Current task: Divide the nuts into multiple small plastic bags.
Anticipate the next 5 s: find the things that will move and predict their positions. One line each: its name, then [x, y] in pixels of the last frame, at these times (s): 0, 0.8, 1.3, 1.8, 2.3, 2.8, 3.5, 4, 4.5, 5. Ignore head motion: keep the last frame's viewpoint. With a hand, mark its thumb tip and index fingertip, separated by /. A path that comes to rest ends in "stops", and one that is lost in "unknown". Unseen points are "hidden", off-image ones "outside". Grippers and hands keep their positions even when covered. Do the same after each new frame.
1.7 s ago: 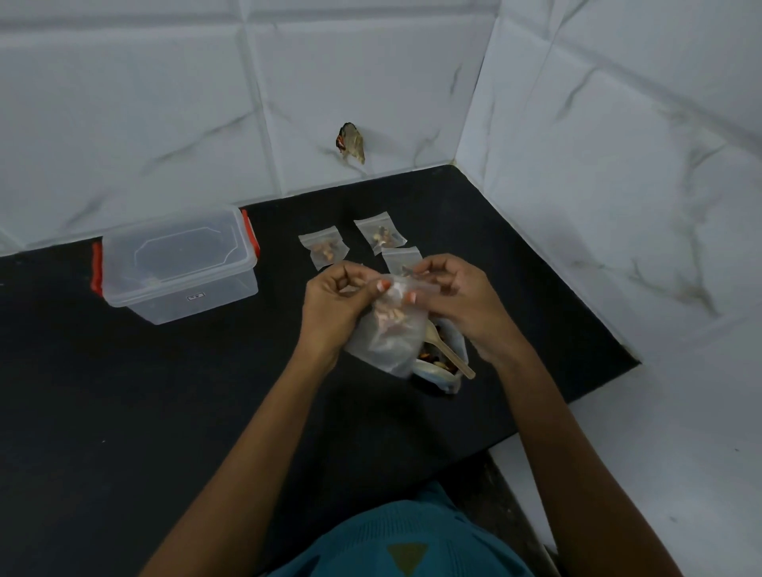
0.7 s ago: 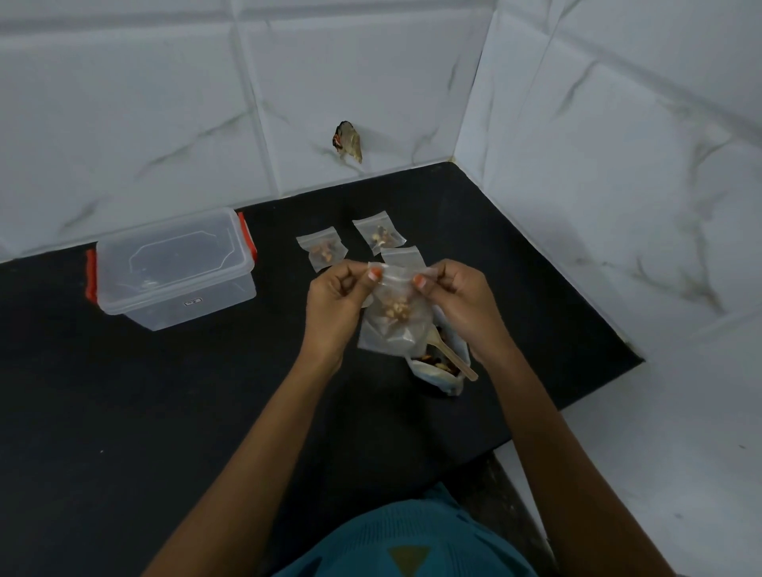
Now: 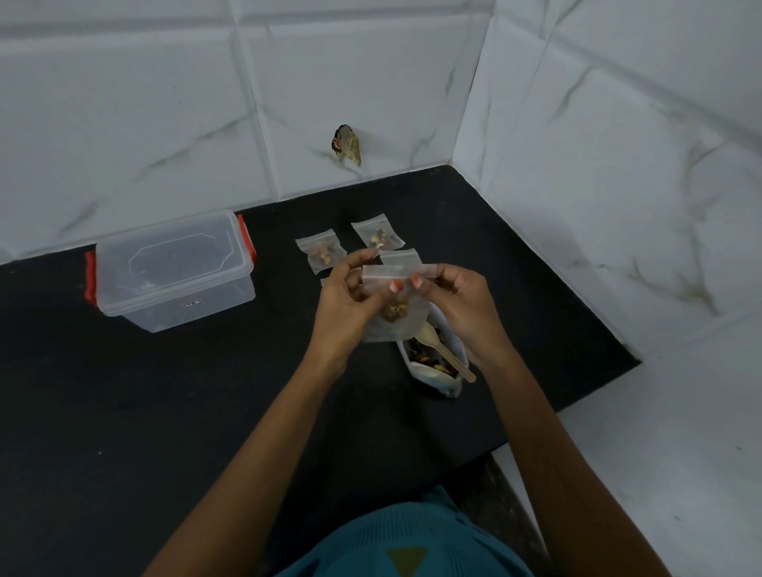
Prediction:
small zip bag of nuts: [395, 305] [393, 303] [393, 309] [396, 303] [407, 304] [411, 311] [409, 304] [423, 286] [446, 252] [434, 226]
left hand: [395, 282]/[383, 252] [396, 281]/[394, 263] [395, 278]/[394, 268] [387, 273]/[391, 266] [382, 273]/[388, 268] [390, 277]/[396, 272] [388, 275]/[392, 277] [400, 258]/[405, 253] [433, 243]/[416, 223] [436, 227]/[420, 212]
right hand: [412, 278]/[404, 270] [418, 271]/[413, 262] [409, 276]/[405, 270] [409, 273]/[400, 269] [411, 276]/[409, 263] [404, 281]/[401, 271] [425, 276]/[416, 273] [438, 274]/[430, 248] [459, 240]/[469, 228] [445, 216]/[447, 204]

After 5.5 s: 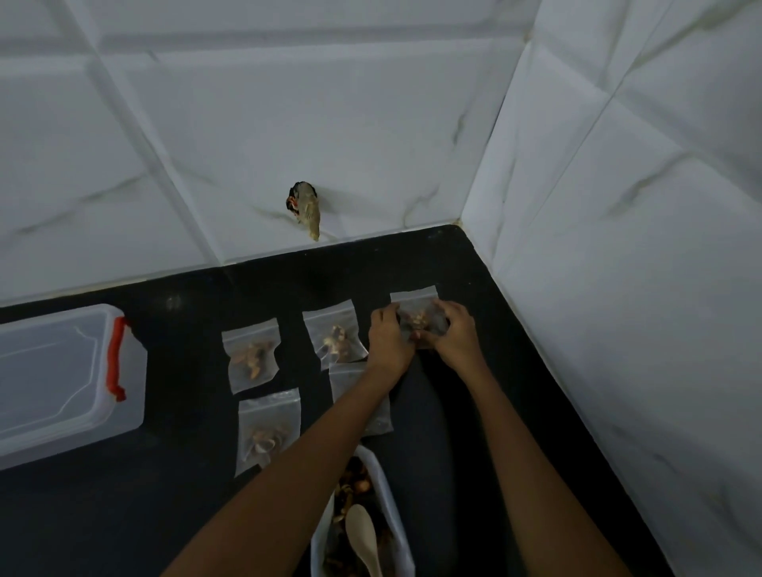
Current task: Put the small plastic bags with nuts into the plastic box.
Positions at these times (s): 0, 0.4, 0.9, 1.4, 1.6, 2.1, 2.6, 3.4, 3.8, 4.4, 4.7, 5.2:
clear plastic box with red handles: [69, 410] [69, 410] [69, 410] [69, 410] [69, 410] [50, 401] outside outside outside outside outside outside
clear plastic lid: [50, 381] [50, 381] [50, 381] [50, 381] [50, 381] [25, 374] outside outside outside outside outside outside
left hand: [416, 334]/[396, 302] [387, 349]/[383, 321] [156, 454]/[139, 402] outside outside outside outside outside outside outside outside outside
right hand: [414, 333]/[432, 300] [421, 342]/[426, 319] [212, 442]/[228, 392] outside outside/[35, 332] [81, 359]/[102, 324] [28, 490]/[49, 433] outside outside outside outside outside

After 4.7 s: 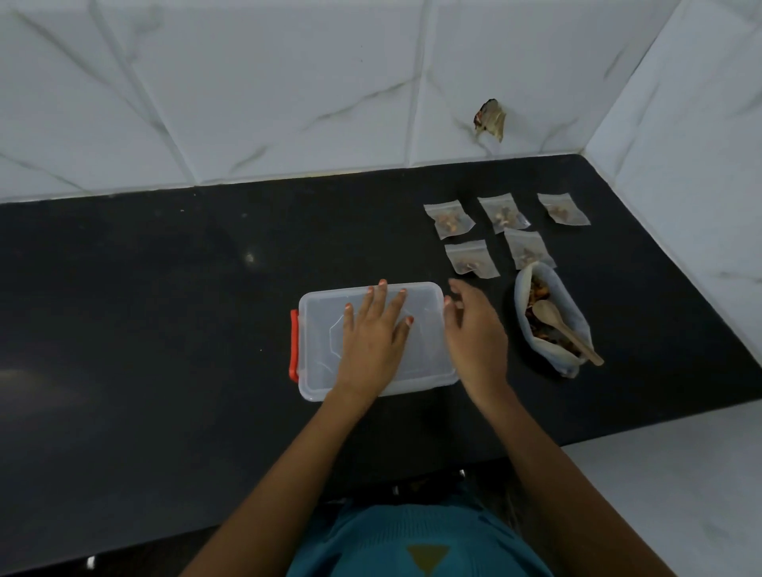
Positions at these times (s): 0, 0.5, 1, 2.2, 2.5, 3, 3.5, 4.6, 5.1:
clear plastic lid: [376, 340] [380, 341] [380, 341] [373, 340] [377, 340] [370, 247] [362, 251] [361, 261] [361, 261]
left hand: [408, 315]/[401, 280] [300, 324]/[307, 324] [290, 318]/[295, 309] [306, 307]/[309, 300] [312, 334]/[288, 305] [306, 238]/[300, 246] [308, 250]/[305, 252] [440, 233]/[431, 240] [480, 264]/[441, 256]
right hand: [449, 296]/[452, 274] [322, 335]/[334, 287] [324, 326]/[335, 288] [397, 283]/[391, 259] [440, 316]/[449, 291] [436, 225]/[436, 221] [410, 232]/[411, 231] [501, 231]/[499, 226] [523, 248]/[537, 253]

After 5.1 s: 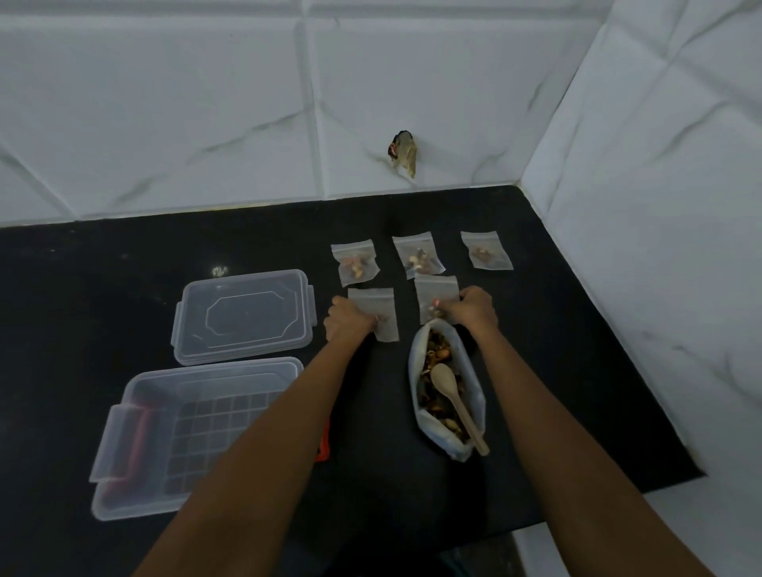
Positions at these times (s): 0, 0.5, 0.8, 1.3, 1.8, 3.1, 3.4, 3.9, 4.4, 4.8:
small zip bag of nuts: [374, 314] [384, 298] [358, 298] [202, 385] [181, 432] [203, 441] [195, 436] stops
small zip bag of nuts: [437, 299] [454, 281] [418, 282] [282, 366] [243, 418] [256, 436] [269, 441] stops
left hand: [380, 318]/[342, 305] [387, 305]/[379, 298] [363, 302]/[353, 290] [211, 389]/[214, 378] [192, 429]/[171, 383] [211, 436]/[217, 402] [225, 380]/[226, 353] [340, 277]/[323, 269] [361, 253]/[325, 254] [371, 256]/[347, 253]
right hand: [430, 299]/[451, 302] [448, 285]/[455, 282] [413, 288]/[420, 282] [277, 375]/[302, 341] [243, 422]/[263, 365] [250, 430]/[255, 400] [265, 379]/[271, 352] [387, 273]/[398, 262] [413, 249]/[433, 253] [413, 257]/[427, 251]

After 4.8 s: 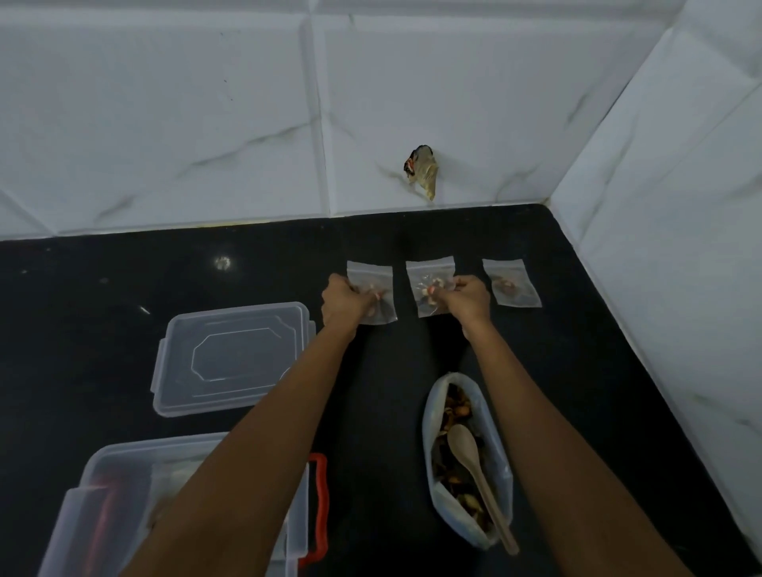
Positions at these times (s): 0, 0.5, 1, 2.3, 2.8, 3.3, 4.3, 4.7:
small zip bag of nuts: [511, 283] [511, 283] [511, 283] [511, 283] [511, 283] [511, 283] [504, 283] [443, 347]
small zip bag of nuts: [373, 293] [328, 333] [154, 501] [186, 509] [170, 522] stops
small zip bag of nuts: [431, 287] [403, 328] [250, 504] [212, 534] [195, 576] stops
left hand: [381, 290]/[353, 284] [335, 331]/[308, 313] [163, 507]/[142, 477] [191, 523]/[194, 478] [285, 483]/[264, 400] [332, 471]/[303, 385] [317, 454]/[313, 412] [329, 451]/[314, 397]
right hand: [428, 290]/[444, 282] [401, 331]/[426, 310] [252, 497]/[303, 434] [238, 514]/[250, 481] [302, 480]/[313, 449] [494, 349]/[490, 340] [501, 285]/[511, 280] [445, 358]/[448, 341]

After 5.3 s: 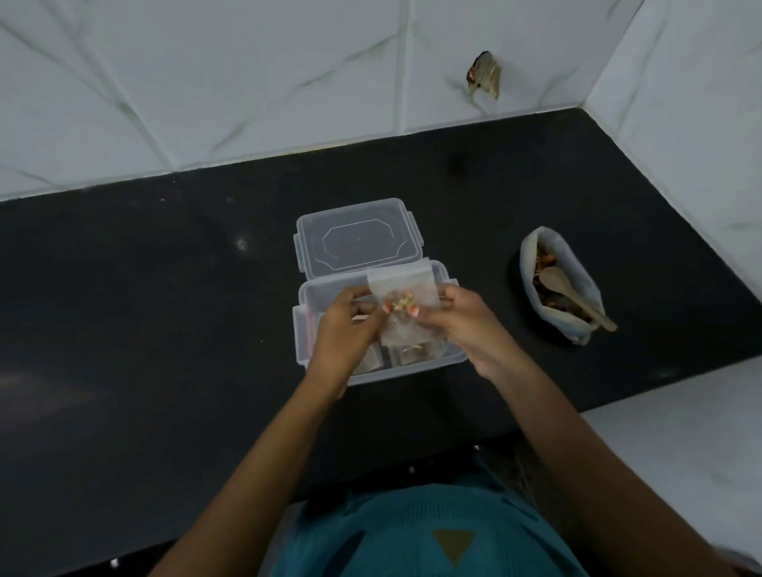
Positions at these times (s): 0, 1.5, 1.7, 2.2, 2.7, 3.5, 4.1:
small zip bag of nuts: [405, 303] [379, 332] stops
clear plastic lid: [358, 239] [358, 239] [356, 240] [355, 236] [365, 221] [379, 320] [379, 321]
left hand: [389, 299]/[380, 286] [318, 246]/[299, 230] [311, 249]/[282, 241] [302, 248]/[291, 240] [294, 231]/[282, 218] [309, 334]/[292, 314] [302, 293]/[296, 299]
right hand: [407, 311]/[409, 295] [402, 232]/[402, 222] [408, 230]/[422, 213] [409, 227]/[414, 225] [432, 214]/[439, 198] [450, 309]/[455, 291] [432, 266]/[435, 268]

